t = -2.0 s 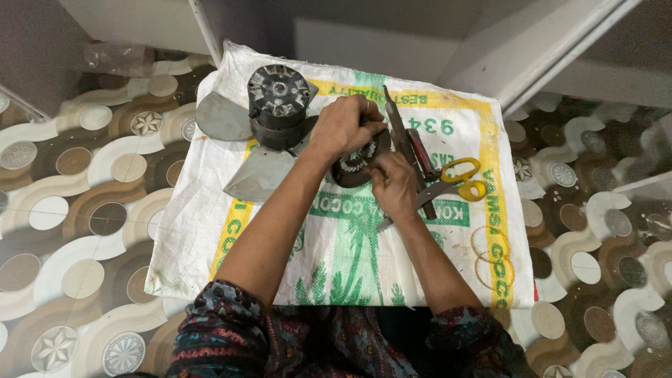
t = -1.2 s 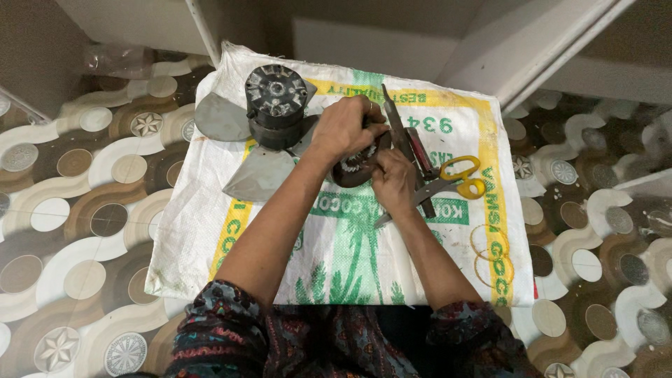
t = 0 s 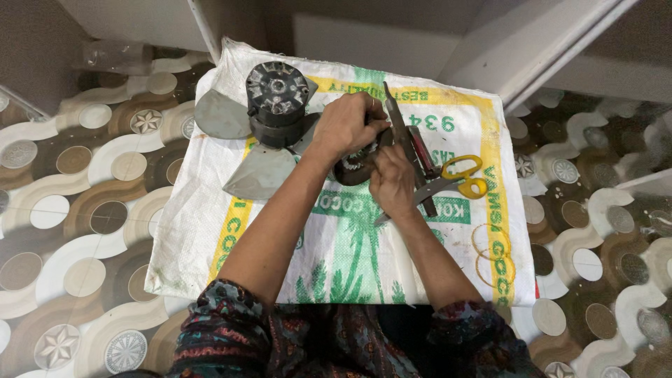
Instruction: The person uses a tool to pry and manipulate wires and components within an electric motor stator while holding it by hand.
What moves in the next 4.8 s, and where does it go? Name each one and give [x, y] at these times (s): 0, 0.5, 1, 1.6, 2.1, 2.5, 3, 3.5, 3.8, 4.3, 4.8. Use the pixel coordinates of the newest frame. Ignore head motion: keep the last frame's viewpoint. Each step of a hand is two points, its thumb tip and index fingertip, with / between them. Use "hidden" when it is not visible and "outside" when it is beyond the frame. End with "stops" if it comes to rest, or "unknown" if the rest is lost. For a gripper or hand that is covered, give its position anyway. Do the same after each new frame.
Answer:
dark ring-shaped motor stator: [360, 154] [358, 155] [358, 154] [360, 153] [360, 153] [360, 153] [357, 154] [357, 156] [359, 154] [348, 145] [348, 146]
left hand: [382, 125]/[379, 119] [380, 125]/[375, 119] [378, 123]/[372, 116] [379, 122]/[376, 116] [381, 123]/[376, 116] [381, 121]/[376, 114] [376, 127]/[374, 114] [375, 129]/[374, 115] [374, 122]/[377, 115] [372, 117]/[368, 105] [379, 121]/[368, 112]

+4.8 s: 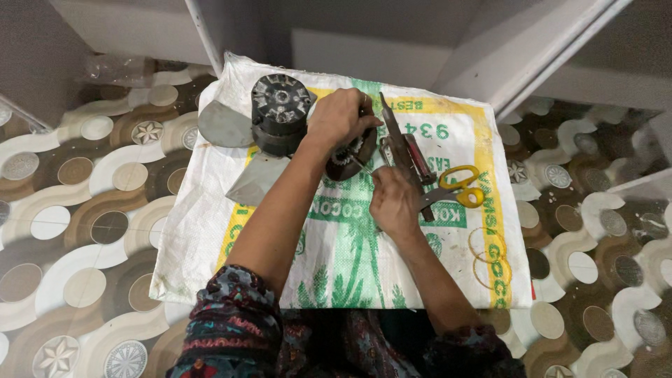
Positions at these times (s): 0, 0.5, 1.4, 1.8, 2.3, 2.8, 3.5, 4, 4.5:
dark ring-shaped motor stator: [349, 150] [351, 150] [349, 153] [349, 153] [354, 158] [350, 157] [366, 146] [360, 147] [361, 149]
thin metal screwdriver: [369, 172] [365, 170] hidden hidden hidden hidden [382, 167] [380, 166] hidden
left hand: [379, 125]/[368, 117] [380, 126]/[370, 117] [376, 132]/[371, 122] [375, 133]/[369, 122] [380, 134]/[373, 124] [379, 137]/[372, 125] [392, 140]/[377, 108] [398, 123]/[375, 108] [397, 124]/[375, 109]
right hand: [385, 179]/[377, 177] [372, 178]/[368, 168] [367, 170]/[363, 165] [364, 168]/[358, 160] [356, 171]/[357, 163] [354, 167]/[358, 163] [390, 176]/[389, 169] [385, 171]/[383, 163] [378, 164]/[379, 157]

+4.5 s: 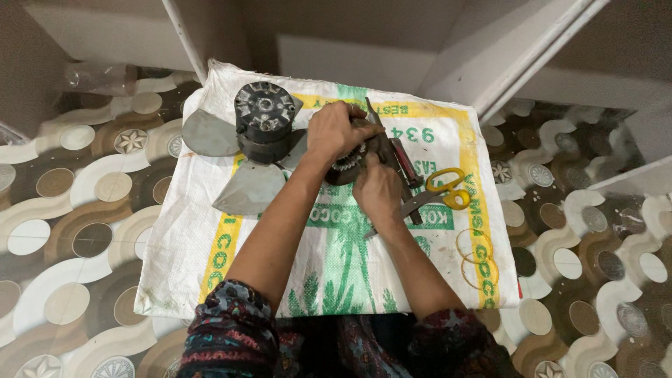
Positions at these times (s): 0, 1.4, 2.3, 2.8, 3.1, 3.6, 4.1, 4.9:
left hand: [382, 132]/[361, 117] [379, 135]/[362, 118] [376, 134]/[355, 119] [376, 133]/[357, 116] [379, 134]/[357, 118] [366, 120]/[357, 118] [375, 131]/[356, 122] [350, 131]/[344, 114]
right hand: [366, 171]/[367, 163] [354, 171]/[362, 172] [373, 187]/[366, 185] [363, 176]/[369, 159] [364, 173]/[361, 170] [361, 173]/[358, 169] [364, 175]/[360, 169] [367, 171]/[365, 165]

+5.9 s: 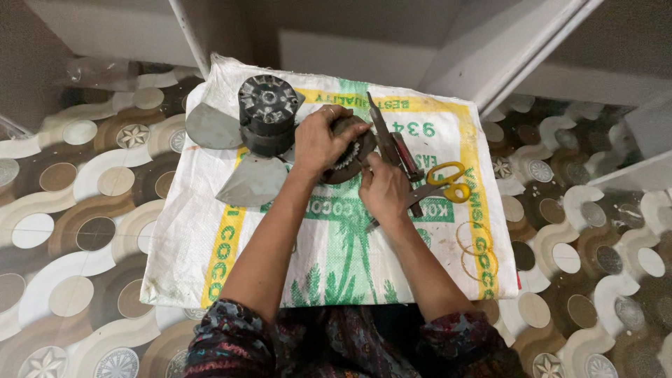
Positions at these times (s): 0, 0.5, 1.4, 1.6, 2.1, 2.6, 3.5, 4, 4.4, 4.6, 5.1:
thin metal screwdriver: [364, 168] [365, 171] [363, 176] hidden hidden hidden [362, 182] [364, 176] [362, 173] hidden hidden
left hand: [366, 126]/[349, 114] [369, 139]/[357, 117] [376, 137]/[359, 122] [379, 135]/[361, 122] [382, 140]/[364, 125] [379, 137]/[363, 124] [366, 132]/[352, 123] stops
right hand: [368, 170]/[369, 163] [370, 174]/[367, 166] [367, 175]/[368, 174] [358, 170]/[358, 166] [358, 171]/[365, 169] [359, 173]/[365, 167] [372, 189]/[371, 190] [370, 181]/[371, 186] [365, 177]/[367, 177] [358, 176]/[361, 171] [356, 178]/[360, 172]

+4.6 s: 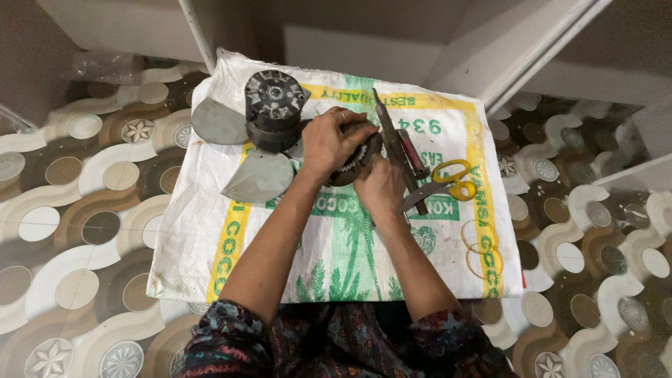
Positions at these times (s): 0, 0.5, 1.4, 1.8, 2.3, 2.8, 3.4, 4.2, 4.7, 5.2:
right hand: [364, 174]/[367, 169] [361, 177]/[365, 170] [364, 176]/[371, 171] [367, 178]/[369, 173] [381, 178]/[385, 183] [375, 176]/[378, 176] [368, 177]/[369, 171] [370, 181]/[372, 180] [383, 181]/[385, 183] [375, 181]/[378, 184]

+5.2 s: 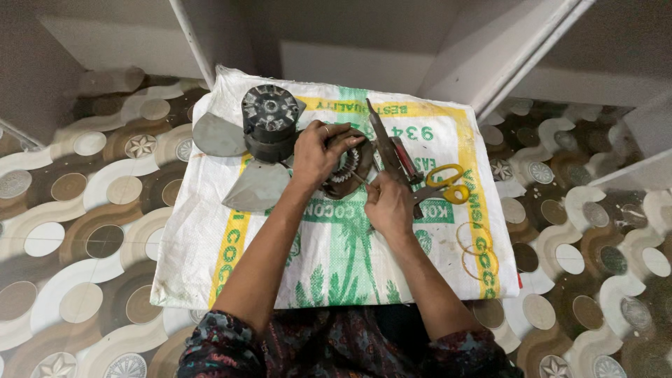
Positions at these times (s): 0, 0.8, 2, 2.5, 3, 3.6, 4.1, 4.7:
left hand: [356, 141]/[345, 125] [363, 143]/[352, 127] [382, 141]/[366, 138] [383, 147]/[365, 139] [382, 149]/[366, 138] [365, 131]/[346, 120] [369, 132]/[349, 122] [382, 144]/[362, 125]
right hand: [371, 186]/[374, 189] [370, 187]/[366, 178] [352, 186]/[359, 180] [354, 189]/[362, 185] [363, 183]/[360, 178] [376, 181]/[374, 180] [372, 180]/[371, 177] [359, 176]/[369, 173]

